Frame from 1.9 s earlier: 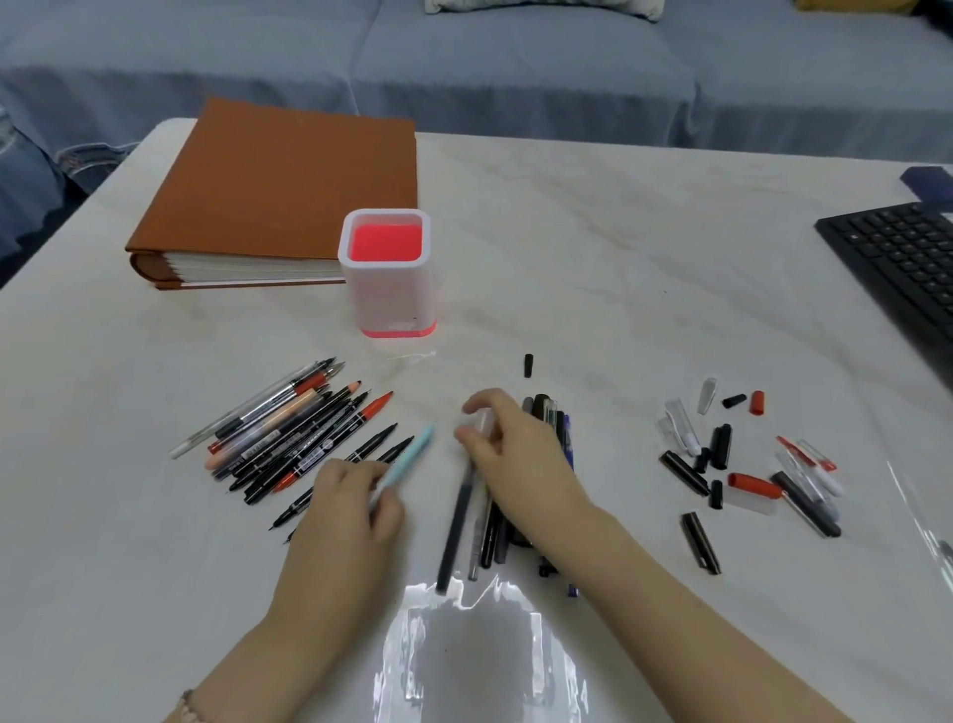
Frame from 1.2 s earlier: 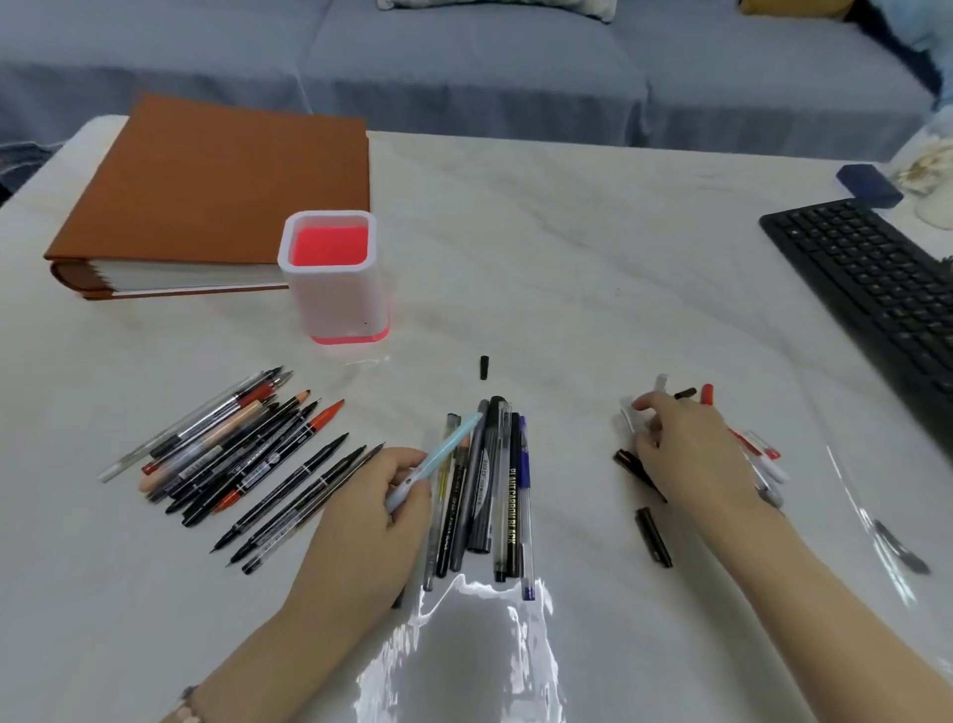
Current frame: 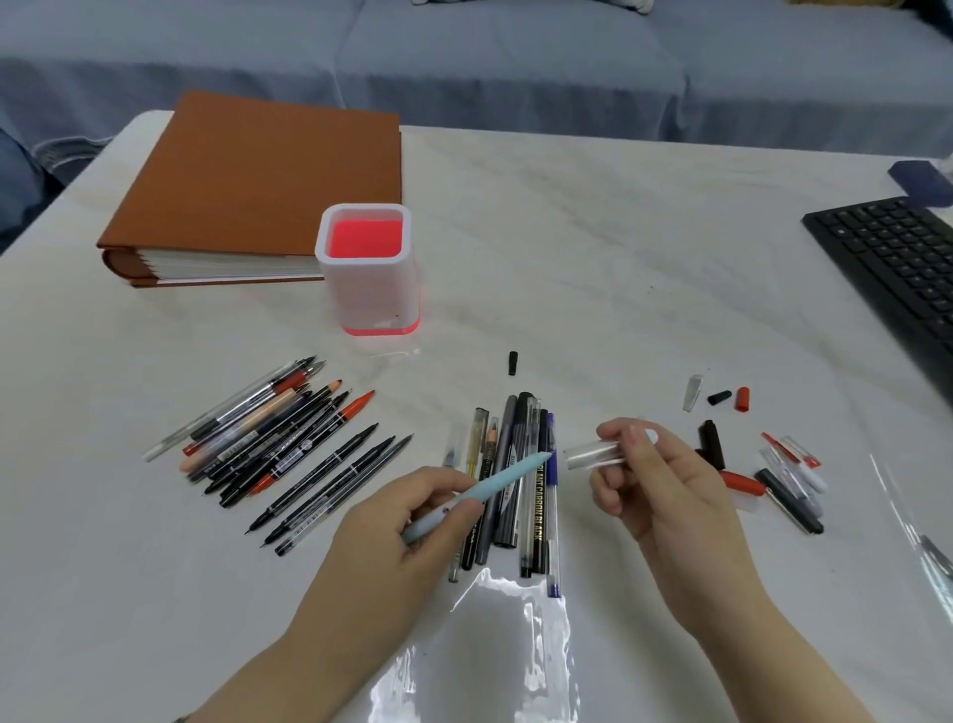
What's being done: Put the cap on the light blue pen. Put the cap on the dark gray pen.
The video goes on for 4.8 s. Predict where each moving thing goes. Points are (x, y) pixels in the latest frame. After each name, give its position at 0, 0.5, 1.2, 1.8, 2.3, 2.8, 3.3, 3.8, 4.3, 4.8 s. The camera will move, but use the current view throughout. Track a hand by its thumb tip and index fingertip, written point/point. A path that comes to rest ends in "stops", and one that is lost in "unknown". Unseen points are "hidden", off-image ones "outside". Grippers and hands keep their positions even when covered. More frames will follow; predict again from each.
light blue pen: (476, 495) (492, 512) (465, 518) (472, 495) stops
clear cap with white tip: (610, 449) (569, 477) (544, 454) (496, 433) stops
dark gray pen: (344, 495) (344, 495) (344, 495) (385, 464) (444, 455) (448, 452) (481, 487) (489, 491) (505, 497) (511, 504)
clear pen cap: (650, 430) (650, 430) (650, 430) (650, 430) (639, 426) (599, 432) (587, 427) (573, 435) (560, 436) (523, 406)
black twin-tip marker: (311, 479) (311, 479) (311, 479) (311, 479) (311, 479) (311, 479) (311, 479) (311, 479) (311, 479) (318, 451)
left hand: (481, 499)/(494, 496) (507, 511)/(524, 506) (423, 491)/(435, 506) (369, 481)/(385, 465) (435, 466)/(459, 466) (442, 471)/(465, 467) (473, 503)/(497, 476) (478, 510)/(503, 501) (490, 522)/(521, 521) (308, 500)/(329, 477)
right hand: (631, 433)/(594, 440) (577, 464)/(539, 479) (527, 431)/(503, 470) (511, 436)/(506, 419) (635, 413)/(638, 418) (589, 445)/(603, 437) (590, 417)/(600, 397) (571, 429)/(578, 414) (568, 442)/(568, 406) (502, 420)/(496, 402)

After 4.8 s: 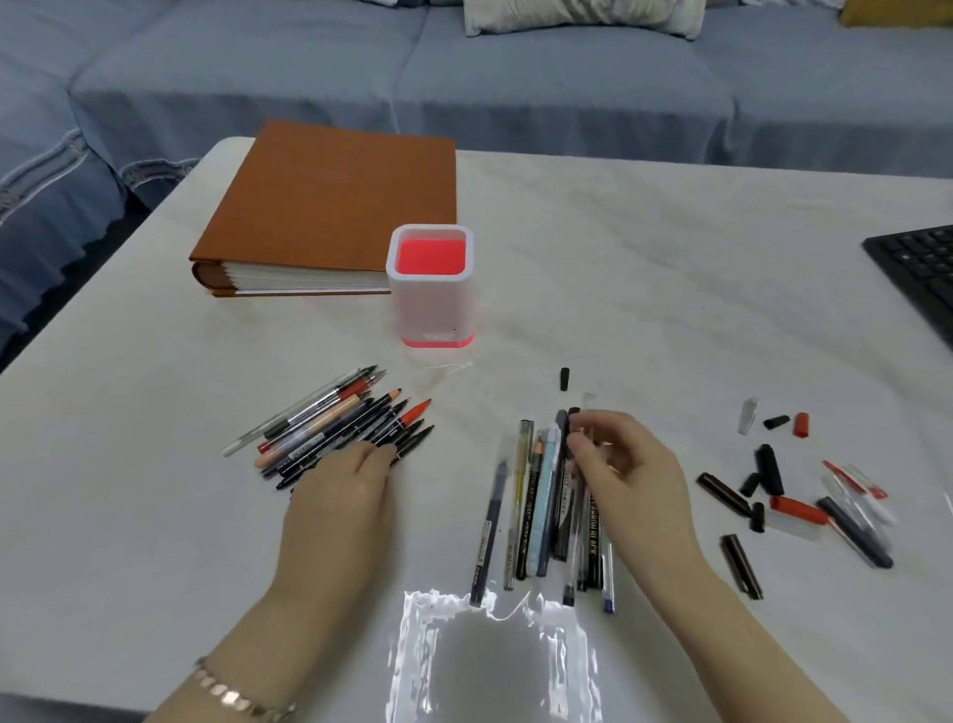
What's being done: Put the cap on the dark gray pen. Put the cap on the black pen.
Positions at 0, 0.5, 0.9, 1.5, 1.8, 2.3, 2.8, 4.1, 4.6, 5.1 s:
dark gray pen: (576, 514) (555, 511) stops
clear pen cap: (585, 420) (545, 434) stops
black twin-tip marker: (384, 455) (416, 465) (420, 421) (484, 443) (495, 449) (517, 462) (565, 441) (580, 516) (603, 537) (538, 503)
small black cap: (564, 379) (564, 379) (566, 364) (597, 477) (595, 480) (591, 502) hidden (507, 531) hidden hidden
large black marker cap: hidden hidden hidden hidden hidden hidden (731, 496) (644, 499) (656, 529) (729, 500)
left hand: (372, 500)/(390, 480) (418, 469)/(422, 481) (428, 411)/(430, 400) (479, 429)/(469, 417) (488, 432)/(475, 420) (521, 458)/(519, 449) (560, 440)/(579, 440) (583, 525)/(618, 518) (597, 531)/(617, 546) (530, 503)/(546, 502)
right hand: (563, 433)/(558, 415) (554, 387)/(553, 365) (568, 357)/(566, 350) (584, 491)/(584, 467) (580, 495)/(580, 464) (587, 512)/(583, 509) (710, 495)/(710, 478) (630, 497)/(618, 498) (656, 534)/(632, 519) (729, 506)/(722, 473)

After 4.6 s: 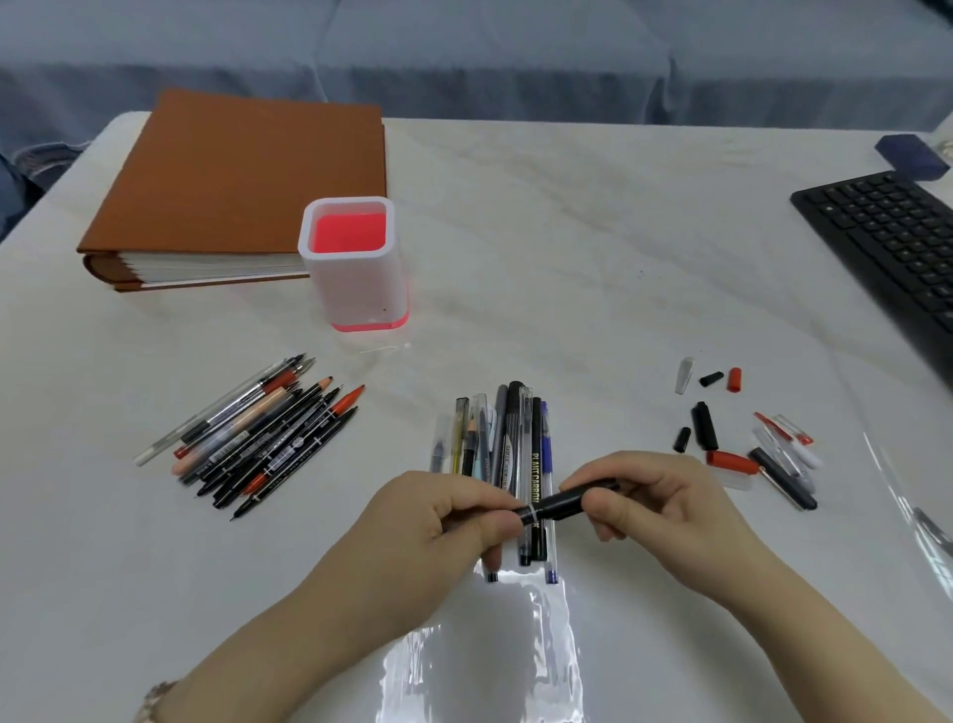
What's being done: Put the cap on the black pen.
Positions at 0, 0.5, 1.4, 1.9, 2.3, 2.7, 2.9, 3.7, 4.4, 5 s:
black twin-tip marker: (514, 516) (463, 485) (514, 499) (525, 502) (514, 473) (548, 473) (545, 471) (551, 488) (564, 493) (567, 479)
small black cap: hidden hidden (449, 525) (456, 520) hidden hidden hidden hidden (542, 577) (570, 549)
large black marker cap: (578, 499) (665, 460) hidden hidden (670, 430) stops
large black marker cap: (681, 526) (681, 526) (624, 467) (613, 480) (662, 462) stops
large black marker cap: (704, 426) (704, 426) (704, 426) (704, 426) (704, 426) (704, 414) (705, 403) (613, 456) (578, 421) (565, 418)
black twin-tip marker: (295, 464) (295, 464) (295, 464) (295, 464) (295, 464) (295, 464) (295, 464) (295, 464) (295, 464) (347, 452)
left hand: (523, 507)/(541, 520) (462, 484)/(479, 482) (525, 509)/(546, 492) (526, 503)/(560, 505) (516, 479)/(535, 471) (549, 478)/(571, 475) (546, 479)/(567, 473) (545, 491)/(575, 482) (446, 456)/(451, 461) (317, 499)/(322, 489)
right hand: (574, 505)/(553, 493) (664, 466)/(657, 434) (624, 467)/(572, 468) (608, 478)/(566, 482) (652, 463)/(638, 447) (696, 410)/(704, 386) (688, 399)/(675, 404) (620, 463)/(583, 445) (564, 414)/(571, 380) (599, 454)/(583, 447)

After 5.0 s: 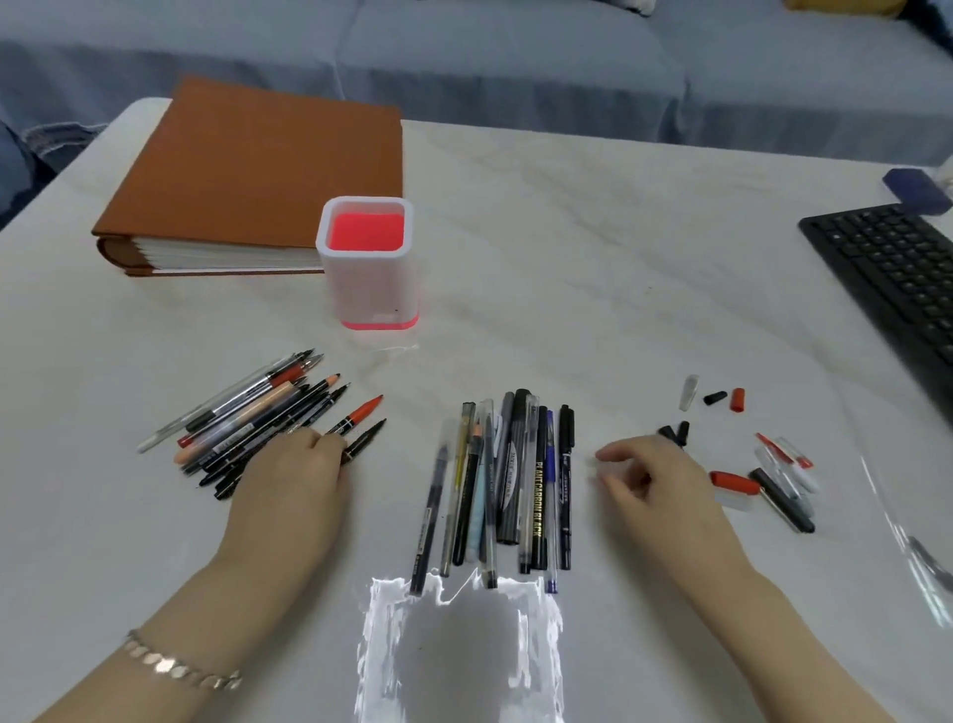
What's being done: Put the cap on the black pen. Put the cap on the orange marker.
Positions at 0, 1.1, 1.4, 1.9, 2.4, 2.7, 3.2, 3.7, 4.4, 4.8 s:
large black marker cap: (669, 435) (613, 444) (581, 470) (582, 489) (419, 392) (402, 418) (374, 438) (391, 442) (466, 435) (560, 422)
black twin-tip marker: (351, 450) (495, 471) (505, 486) (531, 496) (476, 432) (468, 440) (445, 456) (463, 461) (503, 472) (567, 476)
small black cap: hidden hidden hidden hidden (690, 498) (698, 497) (588, 468) (553, 483) (549, 517) (557, 530)
orange twin-tip marker: (343, 426) (343, 426) (343, 426) (343, 426) (343, 426) (343, 426) (343, 426) (343, 426) (343, 426) (345, 451)
left hand: (318, 495)/(325, 486) (520, 486)/(532, 482) (537, 499)/(544, 477) (542, 501)/(556, 515) (464, 403)/(471, 413) (455, 416)/(448, 408) (431, 430)/(428, 425) (447, 439)/(445, 429) (486, 467)/(491, 462) (337, 464)/(340, 440)
right hand: (603, 466)/(588, 458) (611, 445)/(592, 436) (563, 475)/(553, 461) (568, 496)/(547, 487) (690, 501)/(689, 481) (695, 497)/(690, 492) (570, 476)/(580, 460) (546, 496)/(551, 472) (538, 518)/(526, 528) (562, 496)/(556, 450)

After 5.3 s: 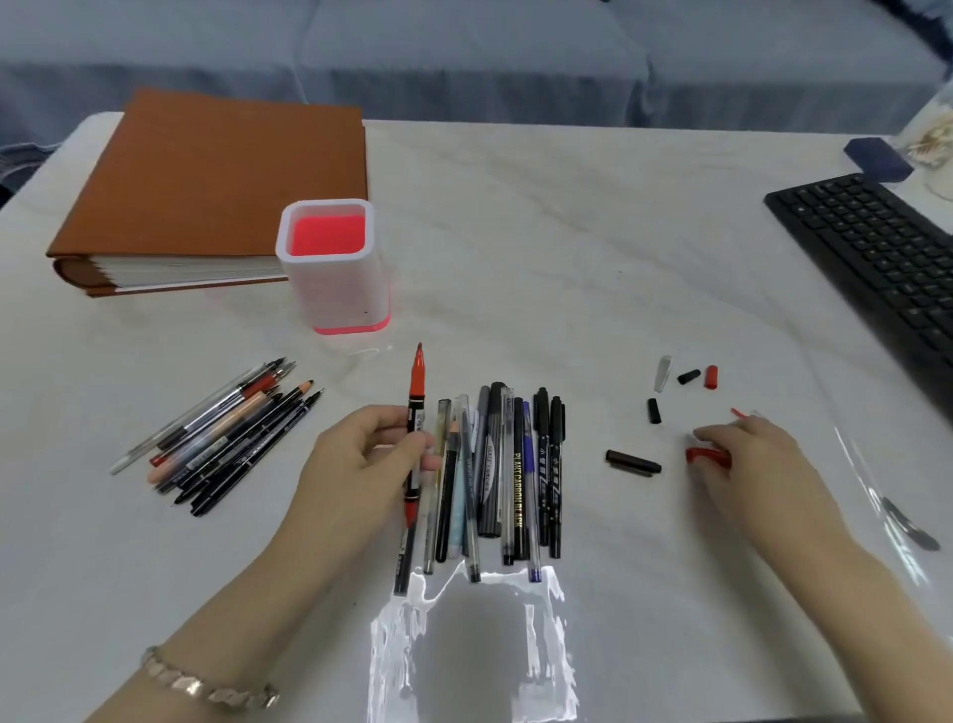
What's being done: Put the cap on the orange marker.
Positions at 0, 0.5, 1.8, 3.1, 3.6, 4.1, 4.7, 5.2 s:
orange twin-tip marker: (415, 435) (427, 451) (494, 507) (437, 456) (403, 439) (426, 456) (434, 466) (441, 456)
large orange marker cap: (709, 456) (639, 426) (530, 511) (391, 393) (317, 421) (330, 440) (356, 449) (368, 440)
small orange cap: (712, 377) (712, 377) (712, 377) (693, 388) (540, 450) (517, 473) (529, 487) (521, 474)
left hand: (422, 430)/(433, 417) (438, 443)/(449, 427) (503, 505)/(505, 511) (429, 419)/(434, 407) (380, 422)/(376, 409) (410, 439)/(407, 432) (434, 456)/(433, 446) (447, 440)/(449, 435)
right hand: (705, 453)/(695, 436) (625, 412)/(605, 411) (562, 473)/(561, 531) (686, 395)/(688, 393) (525, 457)/(528, 440) (507, 481)/(506, 469) (526, 491)/(508, 487) (517, 476)/(519, 493)

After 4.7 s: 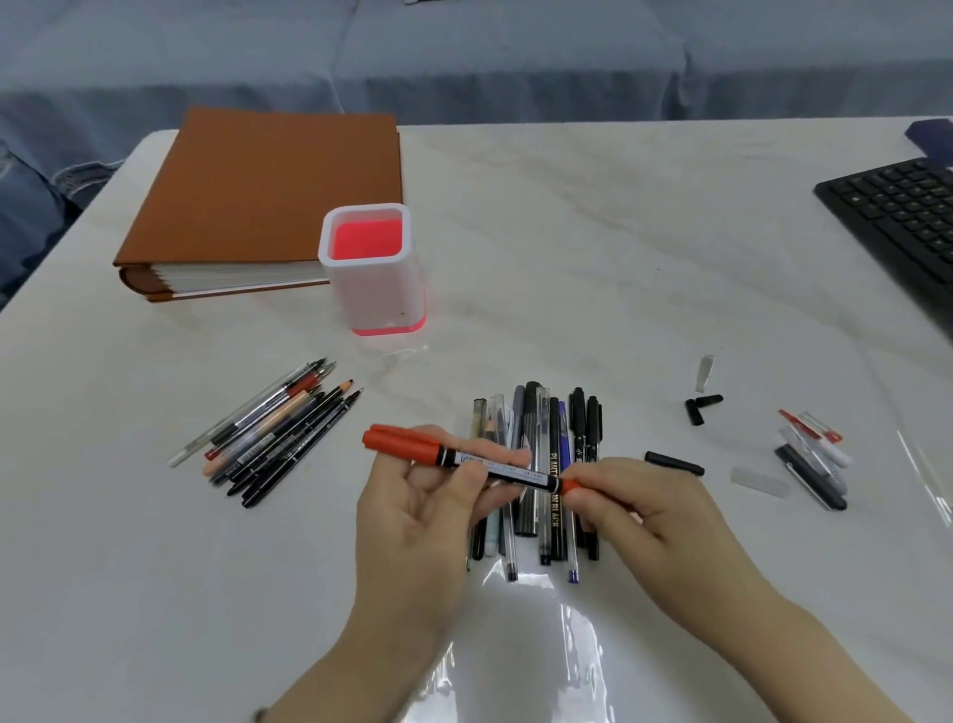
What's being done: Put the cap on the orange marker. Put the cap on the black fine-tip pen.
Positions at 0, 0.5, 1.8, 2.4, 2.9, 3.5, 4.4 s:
orange twin-tip marker: (474, 464) (478, 454) (573, 451) stops
large orange marker cap: (402, 444) (413, 437) (571, 395) stops
small orange cap: (569, 486) (560, 473) (577, 515) stops
black fine-tip pen: (302, 449) (302, 449) (448, 441) (480, 464) (492, 487) (501, 507) (483, 480)
small black cap: (709, 400) (709, 400) (710, 400) (636, 414) (561, 451) (564, 477) hidden
small black cap: (694, 413) (694, 413) (694, 413) (694, 413) (694, 413) (694, 413) (625, 404)
left hand: (473, 454)/(472, 443) (484, 438)/(486, 433) (435, 446)/(447, 447) (489, 466)/(495, 462) (526, 493)/(530, 473) (525, 509)/(532, 512) (493, 486)/(501, 482)
right hand: (565, 490)/(546, 486) (555, 475)/(557, 492) (725, 410)/(699, 394) (618, 415)/(617, 410) (568, 438)/(549, 436) (570, 458)/(557, 469) (624, 403)/(610, 406)

